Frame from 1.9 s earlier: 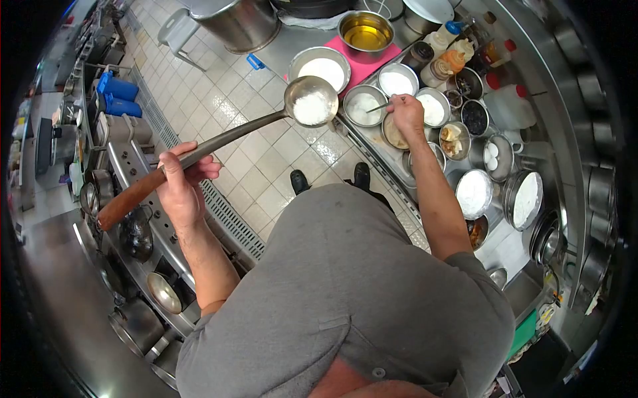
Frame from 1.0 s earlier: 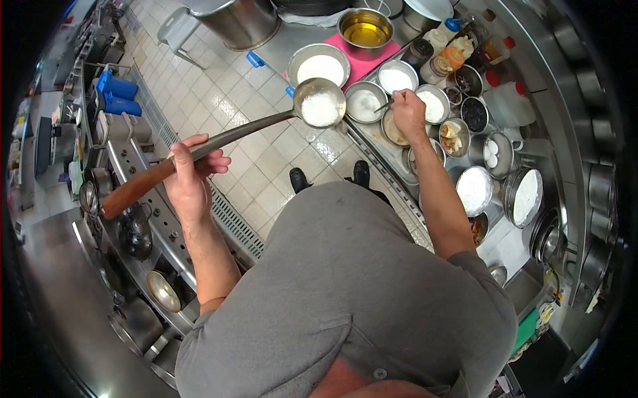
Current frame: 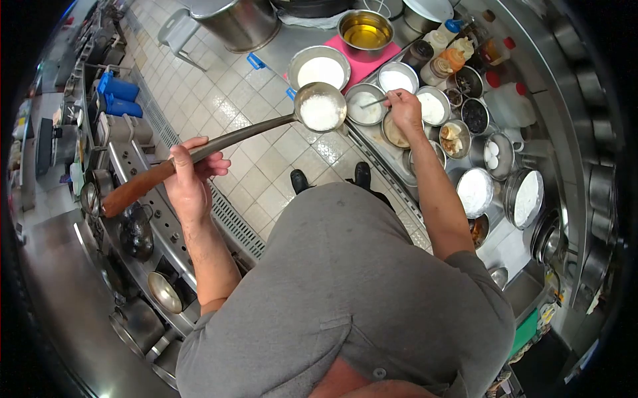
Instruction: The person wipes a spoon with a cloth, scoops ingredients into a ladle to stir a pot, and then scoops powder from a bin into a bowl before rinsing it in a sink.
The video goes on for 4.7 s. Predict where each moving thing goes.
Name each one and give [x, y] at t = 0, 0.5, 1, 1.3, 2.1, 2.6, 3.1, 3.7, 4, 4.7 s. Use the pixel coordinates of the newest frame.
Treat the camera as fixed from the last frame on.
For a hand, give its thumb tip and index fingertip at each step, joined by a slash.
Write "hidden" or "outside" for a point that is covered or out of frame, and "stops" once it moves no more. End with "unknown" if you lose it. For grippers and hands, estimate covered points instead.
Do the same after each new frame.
long steel ladle with wooden handle: [232, 136] [238, 137] [229, 144] [225, 144] [263, 131] [260, 133] [260, 135] [273, 130] [289, 126] [265, 129]
small metal spoon: [376, 102] [399, 94] [382, 108] [392, 101] [413, 120] [426, 120] [414, 128] [432, 127] [418, 118] [417, 126]
left hand: [172, 145]/[205, 137] [179, 144]/[212, 136] [172, 154]/[204, 144] [168, 154]/[201, 143] [193, 131]/[230, 126] [189, 138]/[226, 130] [189, 137]/[227, 130] [201, 128]/[240, 124] [231, 112]/[265, 115] [193, 129]/[231, 124]
right hand: [389, 89]/[387, 93] [414, 85]/[409, 87] [393, 92]/[393, 97] [409, 89]/[405, 92] [429, 107]/[427, 111] [432, 114]/[430, 115] [434, 114]/[431, 118] [450, 118]/[444, 119] [449, 111]/[443, 114] [432, 114]/[430, 118]

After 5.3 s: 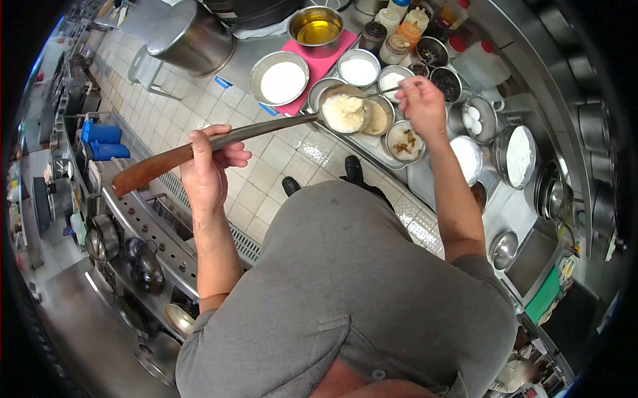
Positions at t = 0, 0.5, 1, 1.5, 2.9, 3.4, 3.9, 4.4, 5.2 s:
long steel ladle with wooden handle: [249, 131] [231, 139] [225, 143] [243, 138] [229, 146] [237, 141] [225, 149] [223, 151] [216, 168]
small metal spoon: [382, 93] [384, 102] [394, 108] [393, 93] [386, 111] [390, 92] [382, 102] [388, 112] [381, 107]
left hand: [188, 130]/[226, 126] [164, 152]/[201, 140] [160, 159]/[196, 144] [184, 144]/[220, 134] [165, 160]/[202, 145] [180, 147]/[217, 137] [165, 162]/[201, 148] [157, 170]/[193, 153] [169, 174]/[205, 163]
right hand: [408, 80]/[403, 82] [398, 94]/[396, 96] [413, 93]/[409, 96] [416, 81]/[413, 84] [398, 95]/[397, 100] [417, 80]/[411, 83] [394, 92]/[393, 95] [406, 93]/[405, 99] [409, 71]/[409, 73]

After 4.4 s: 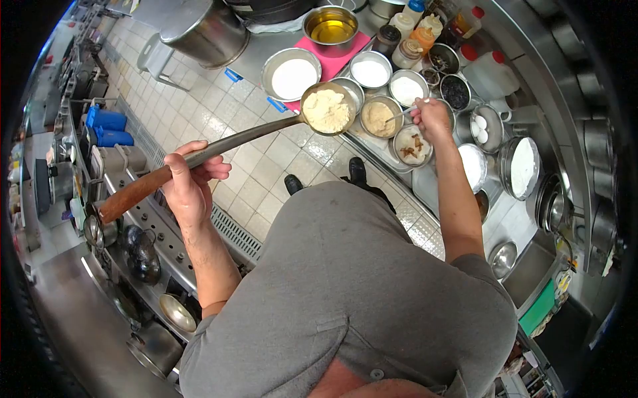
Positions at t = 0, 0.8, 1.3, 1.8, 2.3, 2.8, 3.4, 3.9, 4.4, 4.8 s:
long steel ladle with wooden handle: [234, 140] [248, 139] [218, 299] [250, 377] [245, 361] [241, 353] [238, 351] [231, 338] [221, 345] [236, 354]
small metal spoon: [398, 115] [391, 110] [386, 107] hidden hidden hidden hidden hidden hidden hidden
left hand: [165, 154]/[203, 141] [177, 161]/[214, 152] [219, 377]/[218, 358] outside [249, 387]/[246, 389] [238, 385]/[233, 381] [235, 372]/[235, 369] [257, 365]/[256, 359] [373, 351]/[376, 348] [329, 358]/[332, 355]
right hand: [417, 97]/[415, 103] [422, 75]/[422, 77] [403, 73]/[409, 71] [292, 173]/[301, 158] [265, 210]/[270, 199] [285, 234]/[287, 224] [247, 314]/[243, 307] [247, 369]/[236, 367] [238, 380]/[236, 377] [242, 392]/[246, 390]

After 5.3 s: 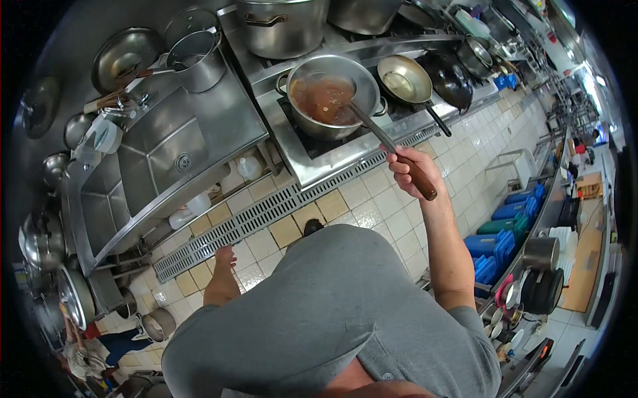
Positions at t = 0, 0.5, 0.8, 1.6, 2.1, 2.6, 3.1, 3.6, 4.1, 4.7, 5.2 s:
long steel ladle with wooden handle: [371, 124] [392, 121] [388, 130] hidden hidden hidden [356, 132] [356, 132] [356, 132] [357, 117] [380, 109]
small empty steel bowl: hidden hidden hidden outside outside outside [471, 362] [515, 270] [448, 203] [381, 188] [380, 179]
left hand: [230, 240]/[232, 244] [250, 215]/[250, 219] [249, 221]/[249, 226] [342, 222]/[337, 223] [375, 277]/[374, 273] [419, 305]/[417, 297] [382, 201]/[371, 198] [349, 162]/[346, 159] [426, 186]/[423, 190] [373, 162]/[371, 155] [367, 166]/[368, 161]
right hand: [400, 145]/[389, 148] [412, 151]/[403, 148] [403, 162]/[399, 142] [446, 266]/[443, 269] outside/[405, 396] outside [468, 374]/[472, 371] [519, 283]/[520, 278] [465, 206]/[466, 199] [364, 136]/[365, 135] [417, 135]/[402, 133]

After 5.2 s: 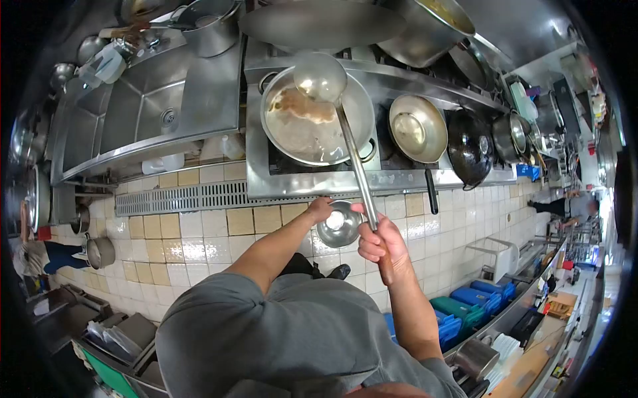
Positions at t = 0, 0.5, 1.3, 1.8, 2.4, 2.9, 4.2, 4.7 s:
long steel ladle with wooden handle: [354, 159] [371, 175] [415, 164] [398, 146] [398, 146] hidden hidden hidden
small empty steel bowl: [338, 224] [343, 224] [339, 227] [385, 247] [472, 252] [503, 237] [537, 218] [530, 231]
left hand: [329, 205]/[333, 200] [337, 209]/[339, 205] [337, 212]/[337, 210] [393, 250]/[390, 247] [477, 254]/[473, 252] [509, 235]/[505, 234] [540, 218]/[537, 218] [536, 231]/[533, 232]
right hand: [373, 218]/[355, 206] [385, 222]/[386, 208] [419, 181]/[415, 183] [422, 298]/[421, 298] [425, 338]/[422, 338] [454, 316]/[450, 316] [500, 276]/[497, 276] [510, 284]/[506, 283]

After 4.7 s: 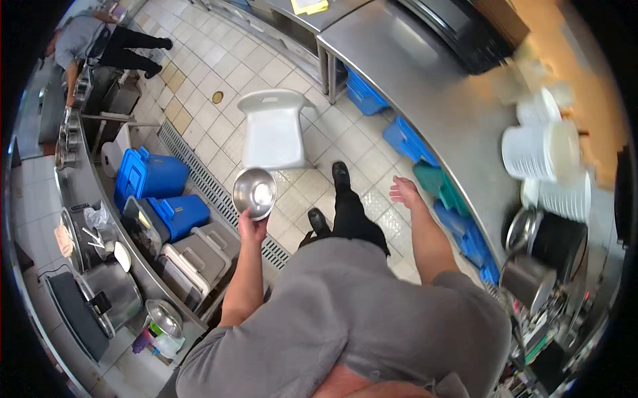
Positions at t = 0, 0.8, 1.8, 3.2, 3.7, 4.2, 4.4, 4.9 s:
small empty steel bowl: [254, 193] [239, 202] [195, 199] [232, 181] [217, 207] [173, 195] [177, 208] [206, 192]
blue plastic powder bin: [365, 95] [365, 95] [337, 137] stops
blue plastic bin lid: [368, 90] [368, 90] [336, 127] [403, 124] stops
white plastic scoop: hidden hidden hidden [329, 144] [325, 150] [346, 116] [331, 124] [330, 132]
left hand: [249, 206]/[253, 199] [236, 210]/[234, 206] [194, 210]/[194, 203] [227, 191]/[231, 189] [216, 219]/[219, 217] [173, 203]/[172, 204] [172, 217]/[167, 214] [198, 202]/[198, 200]
right hand: [395, 174]/[393, 179] [388, 97]/[380, 94] [350, 167]/[344, 162] [374, 145]/[374, 145] [338, 144]/[340, 144] [358, 115]/[362, 115] [337, 124]/[338, 125] [342, 131]/[338, 127]

